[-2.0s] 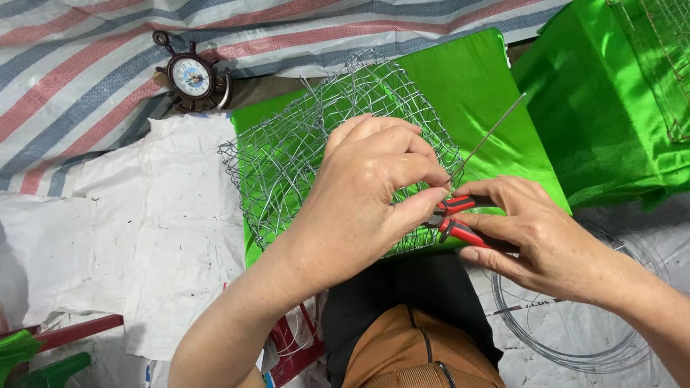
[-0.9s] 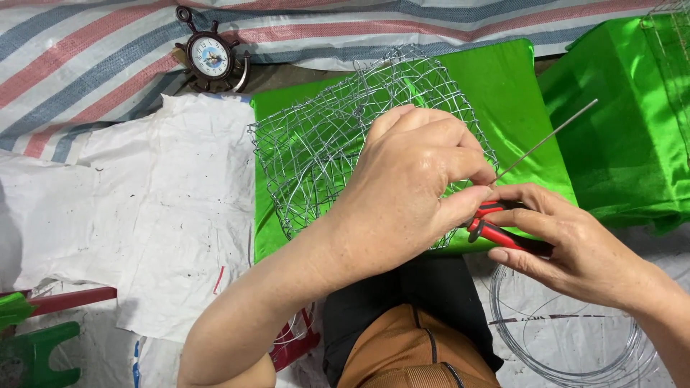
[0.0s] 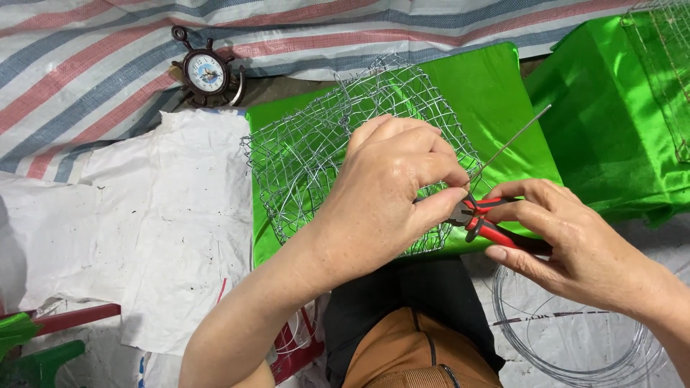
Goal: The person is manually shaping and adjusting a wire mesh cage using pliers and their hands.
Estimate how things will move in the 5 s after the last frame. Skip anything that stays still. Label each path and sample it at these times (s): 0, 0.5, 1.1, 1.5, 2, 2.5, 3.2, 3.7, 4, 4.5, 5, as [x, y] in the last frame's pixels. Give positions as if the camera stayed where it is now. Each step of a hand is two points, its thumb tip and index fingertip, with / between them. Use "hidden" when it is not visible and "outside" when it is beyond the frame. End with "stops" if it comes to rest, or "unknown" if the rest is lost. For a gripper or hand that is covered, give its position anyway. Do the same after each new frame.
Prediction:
wire mesh cage: [361, 160] [366, 163] [360, 170] [358, 167] [360, 167] [360, 167] [361, 168] [377, 145] stops
red and black pliers: [481, 218] [491, 216] [489, 233] [481, 232] [481, 234] [482, 242] [484, 252] [528, 183] [494, 184] [505, 183] [505, 183]
straight piece of wire: [510, 144] [531, 129] [525, 174] [523, 173] [525, 175] [525, 165] [476, 197] [440, 210] [445, 215] [444, 218] [442, 220]
left hand: [461, 194]/[457, 196] [416, 218]/[417, 162] [435, 236]/[440, 235] [428, 239]/[430, 245] [431, 242]/[430, 250] [431, 240]/[436, 236] [437, 241]/[442, 227] [412, 236]/[422, 212] [416, 232]/[427, 214] [447, 233]/[452, 220] [438, 229]/[434, 203]
right hand: [496, 259]/[487, 225] [506, 256]/[502, 226] [507, 281]/[502, 255] [500, 279]/[498, 248] [493, 256]/[517, 243] [485, 265]/[502, 251] [487, 285]/[496, 274] [522, 208]/[537, 200] [489, 206]/[505, 193] [449, 262]/[447, 231] [429, 242]/[425, 238]

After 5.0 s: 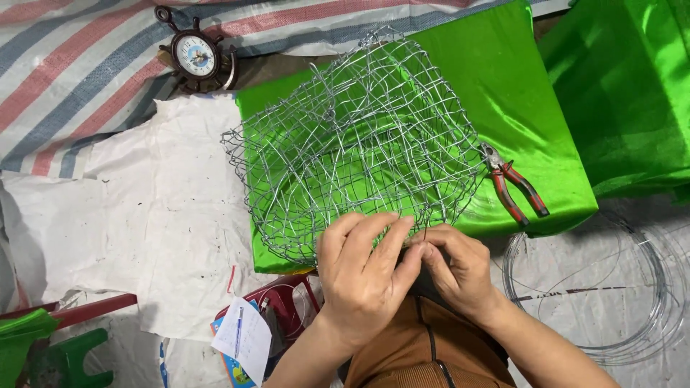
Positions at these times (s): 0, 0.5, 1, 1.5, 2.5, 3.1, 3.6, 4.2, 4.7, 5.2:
wire mesh cage: [356, 149] [355, 150] [351, 145] [350, 146] [352, 147] [350, 146] [346, 145] [345, 134] stops
straight piece of wire: [426, 232] [421, 245] [417, 257] [450, 233] [421, 245] [404, 239] [402, 220] hidden hidden hidden
left hand: [420, 243]/[412, 219] [420, 223]/[400, 205] [392, 198]/[387, 188] [388, 189]/[382, 180] [390, 201]/[389, 188] [383, 200]/[383, 186] [378, 194]/[381, 181] [382, 177]/[384, 161] [391, 151]/[384, 143] [384, 150]/[386, 157]
right hand: [419, 247]/[415, 243] [420, 228]/[410, 233] [430, 242]/[424, 264] [440, 243]/[427, 250] [426, 251]/[433, 275] [402, 251]/[390, 231] [405, 228]/[396, 209] [394, 198]/[395, 188] [387, 205]/[387, 197] [406, 211]/[402, 193]

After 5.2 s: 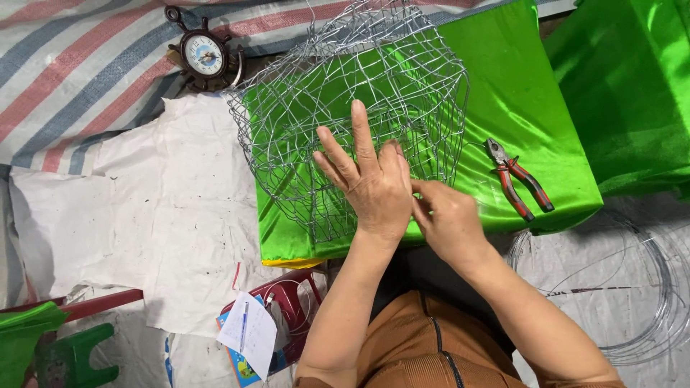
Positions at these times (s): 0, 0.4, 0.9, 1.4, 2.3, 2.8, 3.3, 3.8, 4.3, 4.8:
wire mesh cage: [351, 121] [352, 125] [347, 127] [342, 122] [353, 121] [361, 124] [366, 120] [366, 129] [370, 131] [375, 131]
straight piece of wire: hidden hidden hidden hidden [430, 159] [459, 165] [453, 167] hidden hidden hidden
left hand: [393, 140]/[394, 146] [395, 148]/[395, 148] [399, 167]/[401, 162] [395, 163]/[397, 157] [383, 180]/[389, 159] [387, 186]/[394, 165] [393, 190]/[398, 160] [389, 254]/[385, 233] [403, 241]/[390, 215] [407, 241]/[404, 226]
right hand: [414, 200]/[410, 182] [420, 125]/[417, 113] [420, 127]/[417, 118] [417, 131]/[414, 121] [431, 166]/[429, 158] [488, 160]/[470, 160] [472, 170]/[472, 163] [421, 193]/[424, 189] [405, 203]/[403, 200] [409, 212]/[405, 208]

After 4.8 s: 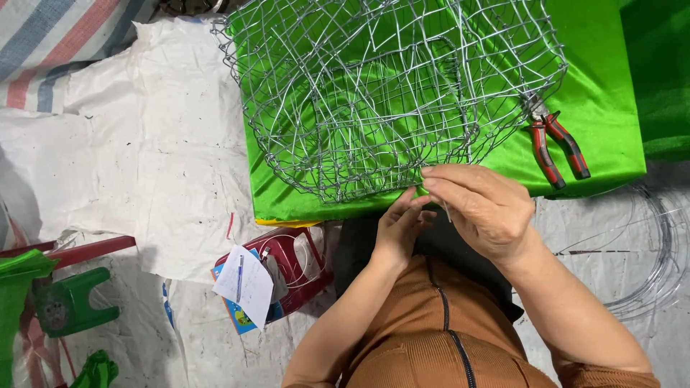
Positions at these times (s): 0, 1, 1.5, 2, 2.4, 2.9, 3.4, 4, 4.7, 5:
right hand: [432, 186]/[426, 181] [436, 159]/[433, 161] [431, 178]/[417, 157] [441, 173]/[440, 159] [458, 170]/[445, 166] [449, 174]/[442, 172] [470, 161]/[474, 156] [473, 161]/[475, 157] [436, 155]/[431, 148] [428, 146]/[426, 137]

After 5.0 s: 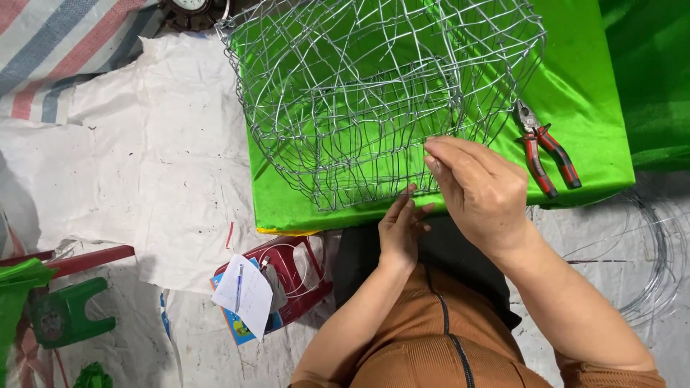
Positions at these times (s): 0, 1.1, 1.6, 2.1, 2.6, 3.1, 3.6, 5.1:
straight piece of wire: hidden hidden [434, 141] [433, 140] [436, 136] [435, 135] [436, 148] [442, 155]
left hand: [409, 201]/[408, 187] [416, 204]/[415, 189] [418, 205]/[412, 187] [410, 202]/[412, 191] [414, 200]/[415, 200] [412, 204]/[412, 205] [407, 209]/[405, 205] [407, 204]/[393, 210]
right hand: [430, 151]/[428, 143] [434, 139]/[431, 140] [430, 136]/[428, 140] [427, 135]/[419, 139] [430, 133]/[423, 135] [429, 132]/[423, 130] [426, 139]/[423, 141] [425, 150]/[424, 149]

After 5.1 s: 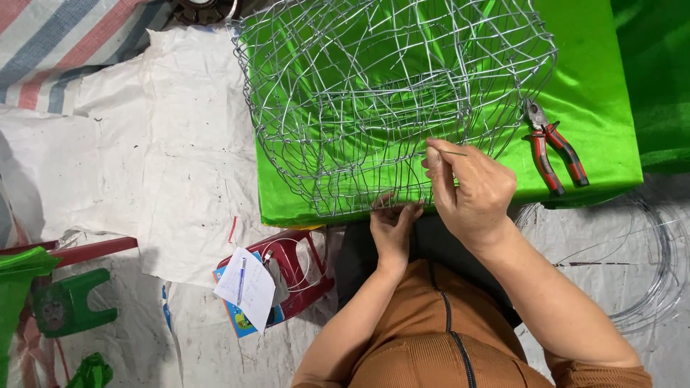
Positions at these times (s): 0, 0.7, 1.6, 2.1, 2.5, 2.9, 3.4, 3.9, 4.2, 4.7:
straight piece of wire: [448, 152] [443, 172] [458, 174] hidden hidden hidden hidden hidden hidden hidden
left hand: [412, 202]/[397, 207] [412, 207]/[412, 212] [439, 248]/[434, 238] [403, 199]/[414, 178] [420, 177]/[430, 153] [419, 172]/[433, 152] [408, 172]/[424, 150] [413, 175]/[426, 157] [420, 176]/[432, 157] [426, 177]/[438, 161]
right hand: [432, 146]/[430, 145] [436, 164]/[429, 155] [453, 171]/[453, 166] [446, 202]/[449, 189] [432, 196]/[432, 185] [447, 188]/[448, 180] [459, 192]/[462, 184] [470, 197]/[471, 189] [441, 206]/[441, 199] [454, 194]/[452, 185]

